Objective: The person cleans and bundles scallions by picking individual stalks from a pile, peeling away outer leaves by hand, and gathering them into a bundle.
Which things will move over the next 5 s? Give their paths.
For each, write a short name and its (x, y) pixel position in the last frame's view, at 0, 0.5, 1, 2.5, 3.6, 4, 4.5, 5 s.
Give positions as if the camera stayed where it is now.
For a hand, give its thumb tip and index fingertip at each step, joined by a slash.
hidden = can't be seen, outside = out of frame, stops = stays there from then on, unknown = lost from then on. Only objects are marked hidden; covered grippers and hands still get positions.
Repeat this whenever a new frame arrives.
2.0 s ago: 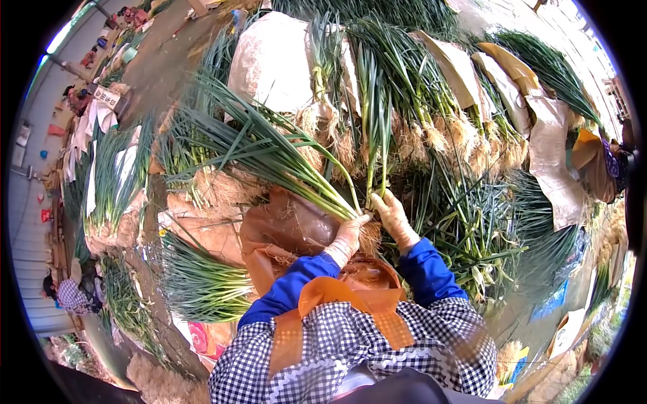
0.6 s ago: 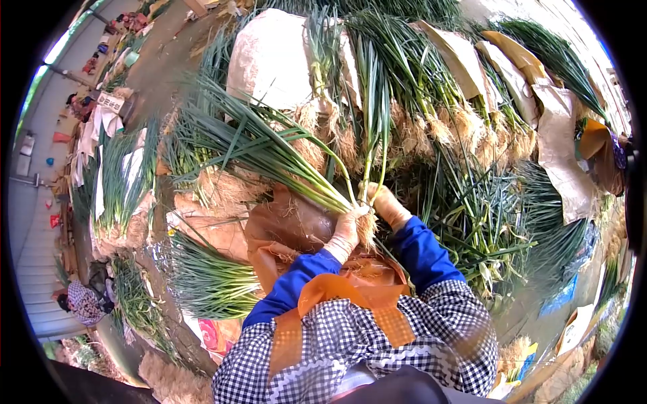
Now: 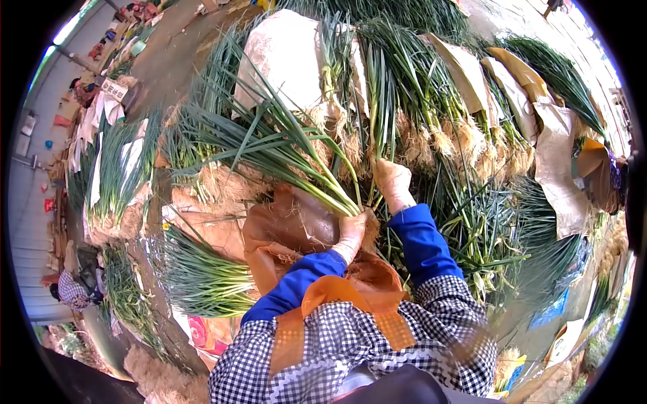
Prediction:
bunch of scallions: (300, 169) (301, 168) (297, 167) (287, 176) (301, 175) (296, 174) (293, 174) (287, 171)
left hand: (369, 210)/(363, 210) (363, 206)/(363, 204) (363, 212)/(372, 200) (364, 217)/(364, 210) (370, 217)/(369, 204) (364, 213)/(370, 203) (363, 223)/(369, 204) (355, 217)/(372, 198)
right hand: (371, 163)/(381, 175) (411, 248)/(414, 242) (385, 237)/(394, 235) (381, 200)/(379, 205) (404, 231)/(413, 228) (379, 256)/(377, 260) (376, 187)/(373, 189) (388, 136)/(397, 143)

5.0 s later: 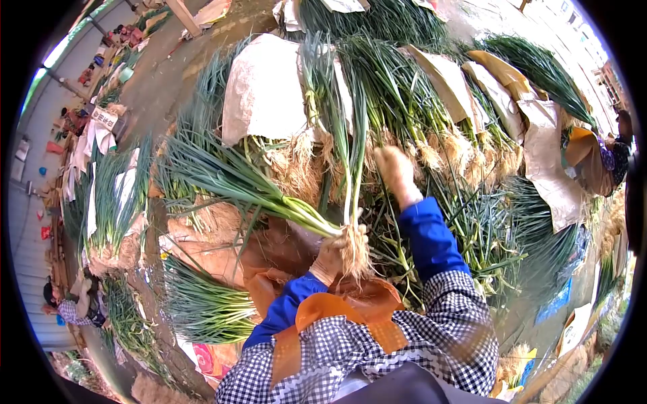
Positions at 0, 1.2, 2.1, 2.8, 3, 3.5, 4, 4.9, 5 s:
bunch of scallions: (278, 200) (284, 208) (285, 210) (289, 211) (290, 212) (288, 208) (277, 194) (290, 207) (290, 205)
scallion stalk with roots: (372, 116) (376, 171) (371, 172) (376, 171) (374, 173) (363, 168) (308, 137) hidden hidden
few scallion stalks with roots: hidden hidden hidden hidden hidden hidden (373, 104) (363, 170) (363, 169)
left hand: (347, 240)/(363, 219) (354, 251)/(363, 236) (359, 246)/(361, 235) (356, 250)/(368, 234) (360, 247)/(367, 235) (336, 249)/(343, 243) (334, 225)/(340, 209) (357, 237)/(358, 225) (357, 236)/(359, 226)
right hand: (374, 156)/(383, 162) (379, 200)/(368, 207) (381, 188)/(371, 194) (423, 206)/(429, 213) (378, 225)/(379, 221) (417, 195)/(424, 198) (372, 137)/(386, 133) (433, 222)/(434, 228) (433, 235)/(439, 241)

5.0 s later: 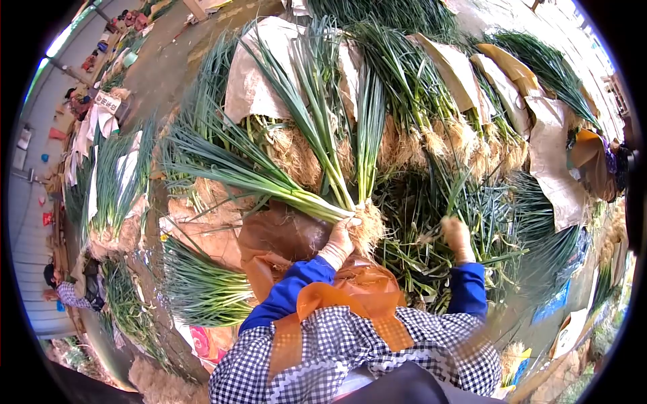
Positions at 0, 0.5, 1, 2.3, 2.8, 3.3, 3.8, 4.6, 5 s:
right hand: (435, 223)/(441, 230) (372, 163)/(364, 163) (377, 192)/(379, 201) (405, 218)/(414, 213) (373, 204)/(378, 216) (378, 166)/(373, 171) (393, 172)/(387, 186) (364, 189)/(367, 195) (362, 170)/(372, 174)

